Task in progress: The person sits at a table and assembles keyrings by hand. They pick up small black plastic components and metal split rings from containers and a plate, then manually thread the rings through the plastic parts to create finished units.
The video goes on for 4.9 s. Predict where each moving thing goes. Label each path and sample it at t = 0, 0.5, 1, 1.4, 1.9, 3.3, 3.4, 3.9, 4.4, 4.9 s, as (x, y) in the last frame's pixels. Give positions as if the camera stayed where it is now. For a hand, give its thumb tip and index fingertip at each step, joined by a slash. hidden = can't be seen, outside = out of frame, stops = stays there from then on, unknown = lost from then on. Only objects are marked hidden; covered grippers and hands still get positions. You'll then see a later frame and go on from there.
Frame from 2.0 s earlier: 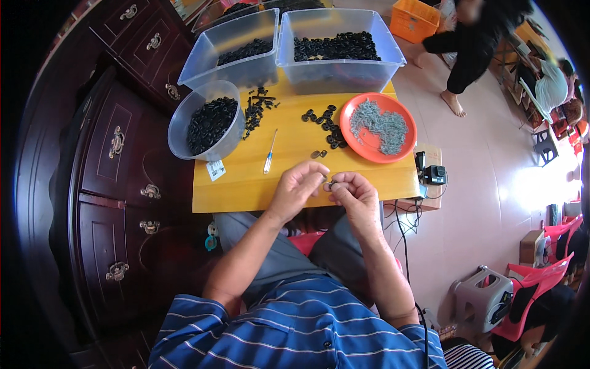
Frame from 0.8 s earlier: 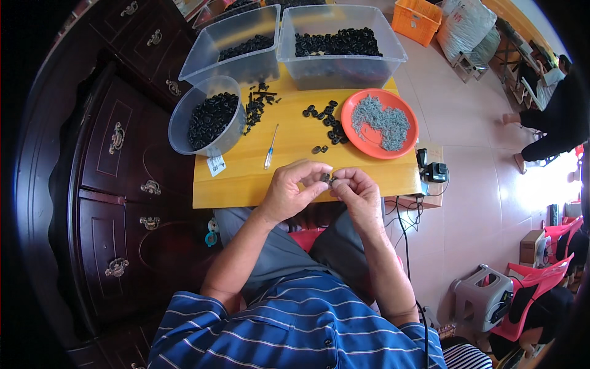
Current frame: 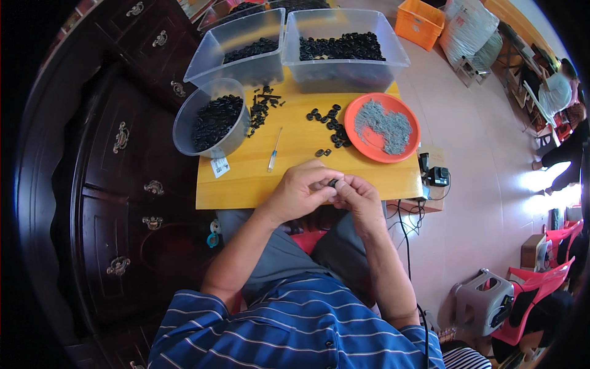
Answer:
left hand: (333, 194)/(341, 174) (341, 189)/(343, 171) (342, 187)/(344, 172) (341, 187)/(344, 173) (336, 190)/(340, 174) (237, 61)/(237, 47) (248, 69)/(248, 56) (324, 161)/(327, 147) (328, 159)/(326, 154) (332, 157)/(334, 156)
right hand: (340, 183)/(335, 184) (350, 178)/(343, 180) (350, 177)/(345, 182) (349, 177)/(343, 182) (348, 176)/(340, 182) (310, 250)/(296, 248) (316, 334)/(292, 337) outside (324, 360)/(315, 357) (346, 176)/(339, 178)

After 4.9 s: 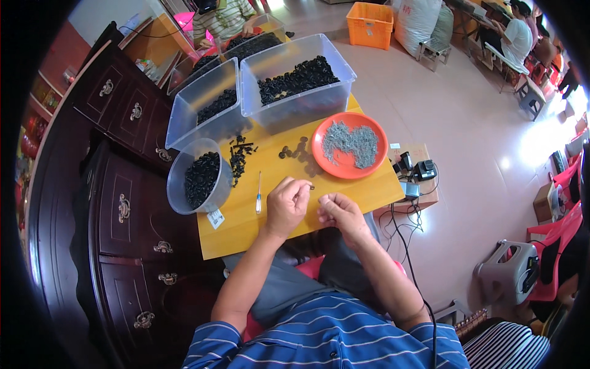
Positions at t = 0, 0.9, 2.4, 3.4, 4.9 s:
small black plastic oval piece: (312, 187) (327, 199) (325, 201) (334, 195) (325, 206)
left hand: (307, 187)/(309, 186) (335, 164)/(334, 163) (334, 165)/(331, 165) (326, 169)/(331, 167) (318, 204)/(320, 188)
right hand: (324, 200)/(319, 204) (331, 199)/(328, 194) (330, 198)/(327, 193) (338, 195)/(335, 189) (330, 203)/(332, 199)

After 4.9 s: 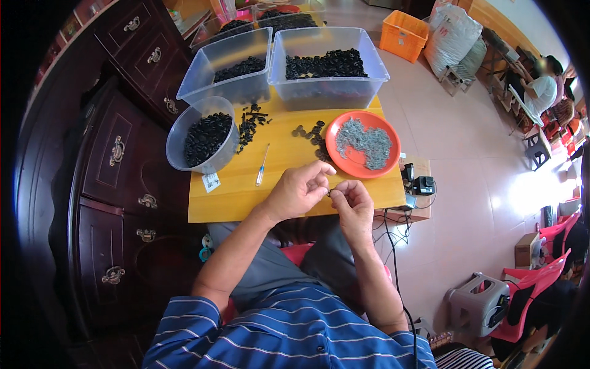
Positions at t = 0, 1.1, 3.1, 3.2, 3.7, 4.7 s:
left hand: (324, 190)/(331, 174) (308, 179)/(310, 175) (333, 197)/(333, 176) (331, 197)/(333, 177) (331, 200)/(334, 183) (329, 196)/(335, 176)

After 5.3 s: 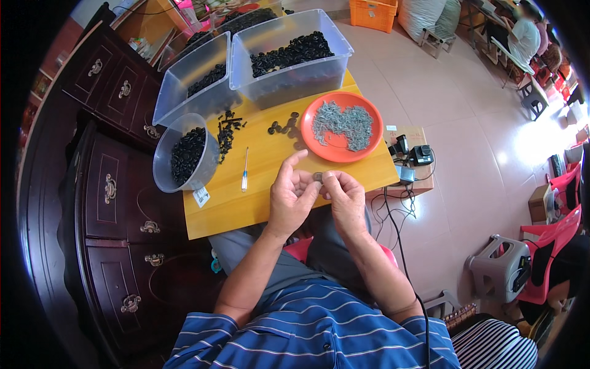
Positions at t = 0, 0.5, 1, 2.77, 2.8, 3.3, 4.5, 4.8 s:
small bunch of black plastic pieces: (289, 128) (289, 128) (289, 128) hidden hidden hidden (300, 135) (307, 137)
left hand: (319, 184)/(306, 152) (319, 188)/(309, 160) (316, 185)/(318, 169) (309, 185)/(312, 175) (309, 186)/(312, 176) (319, 189)/(321, 170) (306, 159)/(288, 114) (325, 153)/(304, 111)
right hand: (327, 174)/(319, 179) (329, 173)/(322, 179) (325, 174)/(319, 182) (315, 175)/(311, 184) (315, 176)/(310, 184) (331, 175)/(324, 180) (339, 171)/(339, 162) (350, 165)/(353, 155)

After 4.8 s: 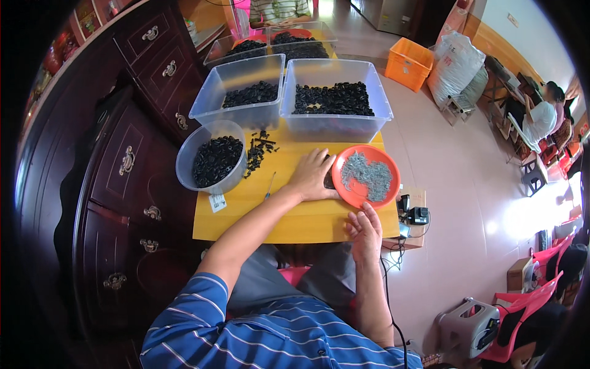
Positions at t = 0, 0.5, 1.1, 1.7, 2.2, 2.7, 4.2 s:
small bunch of black plastic pieces: (328, 178) (334, 185) (314, 206) (312, 212) (312, 237) hidden hidden
left hand: (341, 196)/(333, 154) (336, 190)/(339, 175) (312, 201)/(318, 184) (328, 208)/(337, 189) (312, 248)/(321, 227) (323, 256)/(331, 238) (244, 232)/(247, 230)
right hand: (362, 213)/(365, 204) (366, 213)/(367, 206) (336, 247)/(328, 247) (330, 243)/(319, 246) (320, 237)/(305, 232) (325, 232)/(310, 228) (274, 144)/(276, 133)

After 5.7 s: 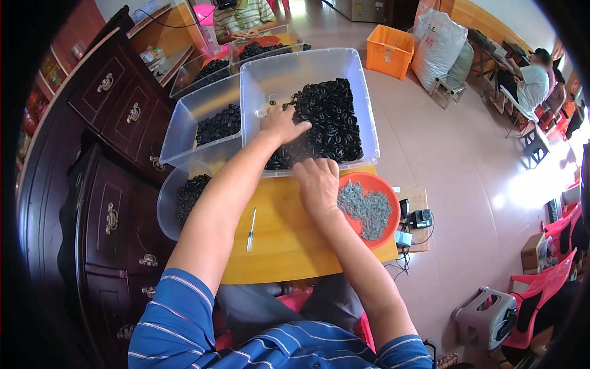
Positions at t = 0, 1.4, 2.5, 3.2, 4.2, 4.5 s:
handful of black plastic pieces: hidden (291, 136) (297, 206) (298, 224) stops
left hand: (308, 125)/(290, 108) (306, 125)/(303, 127) (295, 194)/(296, 190) (274, 204)/(283, 187) (288, 231)/(294, 217) (287, 236)/(299, 223)
right hand: (303, 176)/(300, 175) (307, 164)/(305, 165) (310, 192)/(296, 186) (322, 207)/(310, 194) (332, 228)/(315, 213) (315, 255)/(309, 250)

